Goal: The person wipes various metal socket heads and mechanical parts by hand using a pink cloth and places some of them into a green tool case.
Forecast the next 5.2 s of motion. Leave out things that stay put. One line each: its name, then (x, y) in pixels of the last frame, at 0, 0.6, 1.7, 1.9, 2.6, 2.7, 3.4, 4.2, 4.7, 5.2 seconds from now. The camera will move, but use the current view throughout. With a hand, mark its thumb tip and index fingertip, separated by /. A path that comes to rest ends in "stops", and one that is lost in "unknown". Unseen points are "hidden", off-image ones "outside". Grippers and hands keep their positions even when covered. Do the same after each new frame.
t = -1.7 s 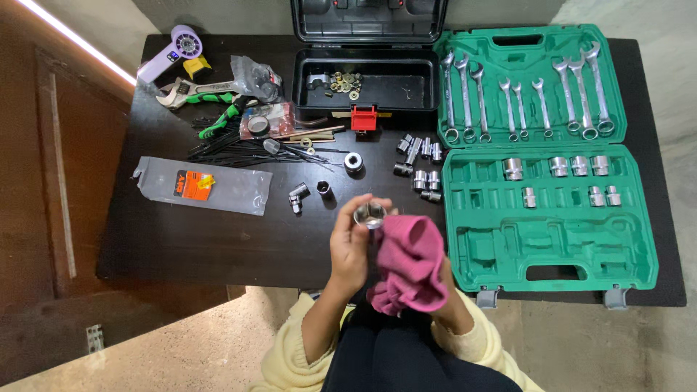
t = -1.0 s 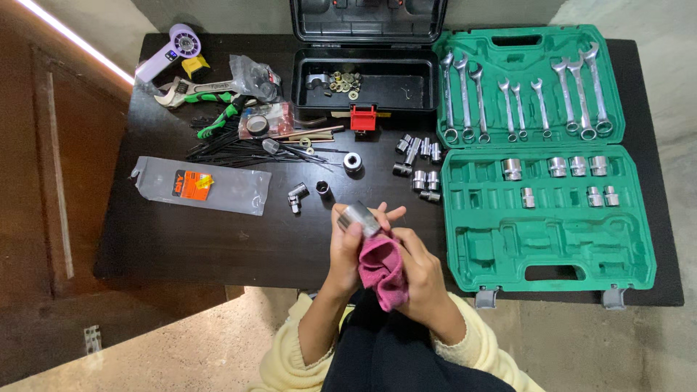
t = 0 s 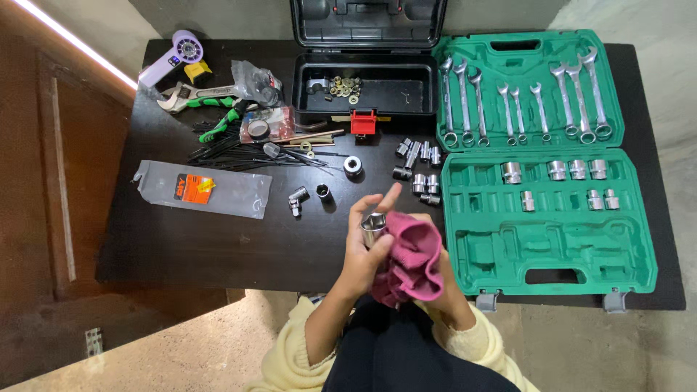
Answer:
pink cloth: (409, 259) (385, 254) (362, 203) (362, 203) (362, 203) (362, 203) (362, 203) (362, 203) (352, 207) (356, 202)
large chrome socket: (374, 228) (340, 213) (415, 213) (432, 207) (488, 179) (499, 164) (493, 160) (490, 165) (476, 171) (476, 171)
left hand: (391, 236)/(381, 196) (324, 200)/(338, 193) (400, 218)/(400, 214) (412, 211)/(413, 206) (468, 178)/(468, 171) (478, 166)/(477, 159) (481, 162)/(483, 156) (374, 217)/(381, 196) (327, 204)/(324, 181) (331, 196)/(326, 175)
right hand: (394, 262)/(403, 223) (375, 260)/(374, 219) (417, 229)/(423, 206) (429, 224)/(440, 201) (466, 192)/(488, 178) (476, 180)/(498, 166) (477, 177)/(497, 164) (483, 178)/(496, 166) (344, 242)/(344, 204) (351, 236)/(350, 202)

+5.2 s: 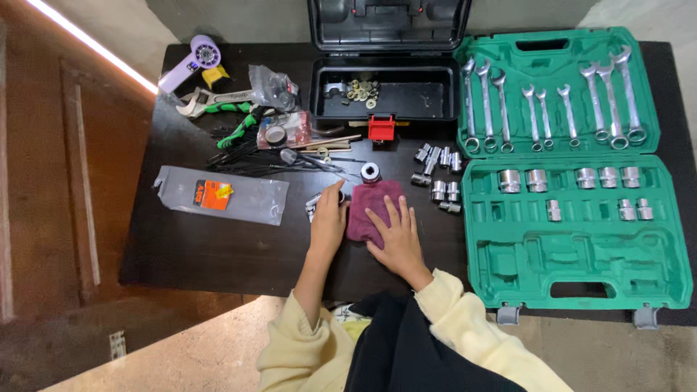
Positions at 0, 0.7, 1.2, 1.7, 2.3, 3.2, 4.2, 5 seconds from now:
pink cloth: (372, 209) (395, 202) (397, 204) (405, 222) (388, 227) (397, 222) (399, 226) (402, 211)
large chrome socket: (370, 172) (367, 169) (369, 193) (373, 210) (373, 218) (378, 219) (387, 221) (389, 212)
dark deep metal socket: (341, 197) (325, 191) stops
left hand: (347, 203)/(342, 182) (376, 186)/(371, 168) (380, 199)/(367, 189) (368, 216)/(362, 201) (362, 210)/(368, 212) (385, 231)/(378, 214) (469, 325)/(493, 319) (388, 212)/(386, 197)
right hand: (368, 244)/(367, 210) (378, 233)/(382, 207) (378, 234)/(383, 209) (414, 221)/(414, 208) (386, 237)/(389, 216) (397, 230)/(402, 203) (393, 216)/(399, 197) (401, 210)/(412, 198)

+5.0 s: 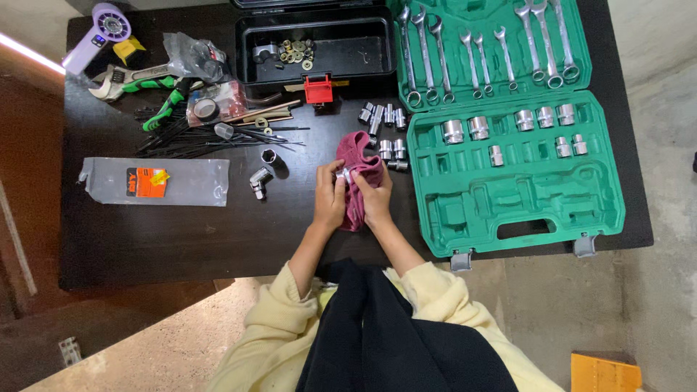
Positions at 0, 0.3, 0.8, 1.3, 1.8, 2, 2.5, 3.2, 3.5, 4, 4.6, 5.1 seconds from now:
pink cloth: (358, 174) (357, 178) (304, 171) (315, 174) (337, 182) (339, 194) (342, 189) (355, 186) (343, 188) (354, 188) (339, 192) (320, 191)
left hand: (340, 176)/(339, 161) (337, 178)/(340, 169) (324, 181)/(325, 165) (342, 188)/(335, 169) (338, 187)/(342, 174) (349, 194)/(346, 183) (343, 186)/(345, 169) (345, 180)/(347, 176) (332, 177)/(340, 171) (350, 187)/(342, 170) (341, 185)/(344, 177) (302, 182)/(324, 180)
right hand: (355, 173)/(365, 159) (348, 183)/(358, 166) (315, 196)/(306, 174) (316, 195)/(316, 171) (330, 204)/(339, 180) (336, 211)/(339, 190) (337, 208)/(345, 184) (349, 204)/(361, 174) (343, 210)/(342, 193) (350, 203)/(356, 179) (343, 215)/(340, 188) (333, 219)/(317, 191)

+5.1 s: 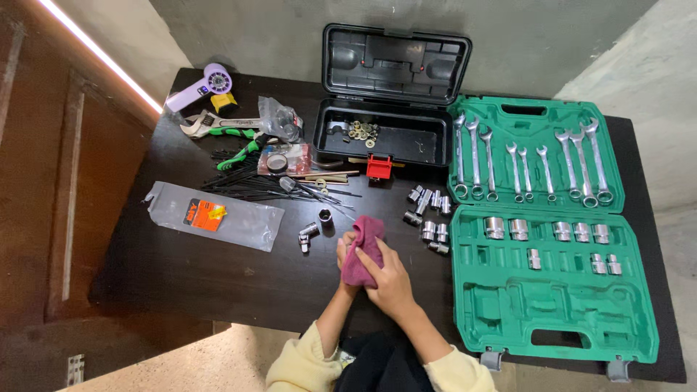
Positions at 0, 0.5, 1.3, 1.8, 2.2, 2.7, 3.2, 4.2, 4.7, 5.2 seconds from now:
pink cloth: (363, 250) (356, 257) (375, 251) (394, 243) (391, 244) (374, 239) (398, 240) (380, 245) stops
large chrome socket: hidden hidden (364, 247) (383, 241) (383, 235) (371, 234) (361, 232) (363, 239) (361, 229) (363, 232)
left hand: (340, 240)/(361, 241) (368, 260)/(370, 244) (352, 238)/(367, 238) (373, 246)/(377, 230) (386, 249)/(381, 226) (356, 233)/(362, 220) (371, 238)/(365, 222) (371, 241)/(365, 228) (350, 232)/(363, 227) (351, 231)/(366, 225)
right hand: (369, 280)/(361, 251) (344, 287)/(340, 258) (375, 254)/(380, 239) (400, 249)/(401, 234) (395, 249)/(397, 229) (377, 255)/(375, 233) (395, 249)/(411, 229) (382, 254)/(386, 230) (374, 260)/(376, 236) (389, 247)/(389, 230)

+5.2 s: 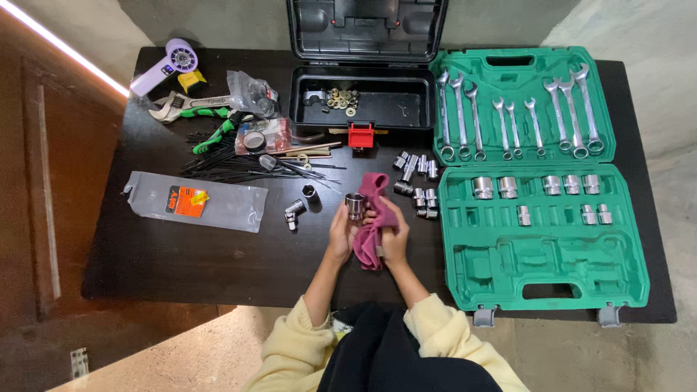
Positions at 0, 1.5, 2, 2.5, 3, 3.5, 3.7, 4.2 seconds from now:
large chrome socket: (355, 206) (353, 208) (345, 209) (356, 214) (347, 210) (345, 220) (344, 224) (353, 208)
left hand: (342, 206)/(357, 199) (346, 211)/(347, 203) (332, 202)/(347, 199) (353, 193)/(361, 187) (342, 190)/(351, 184) (339, 208)/(350, 198) stops

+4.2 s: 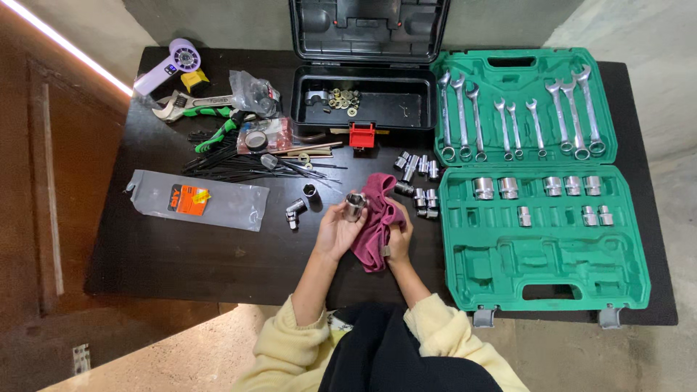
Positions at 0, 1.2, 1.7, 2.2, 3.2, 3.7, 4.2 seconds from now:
pink cloth: (377, 220) (369, 221) (365, 216) (365, 218) (402, 214) (380, 248) (381, 255)
large chrome socket: (354, 207) (349, 209) (346, 206) (348, 207) (370, 217) (360, 221) (362, 221)
left hand: (343, 203)/(354, 192) (341, 212)/(338, 190) (336, 205)/(345, 198) (338, 205)/(343, 196) (375, 229)/(366, 205) (359, 217)/(365, 215) (364, 219)/(362, 215)
right hand: (389, 214)/(386, 202) (374, 230)/(369, 209) (368, 227)/(362, 210) (366, 232)/(359, 217) (399, 220)/(409, 200) (374, 252)/(368, 221) (370, 247)/(371, 235)

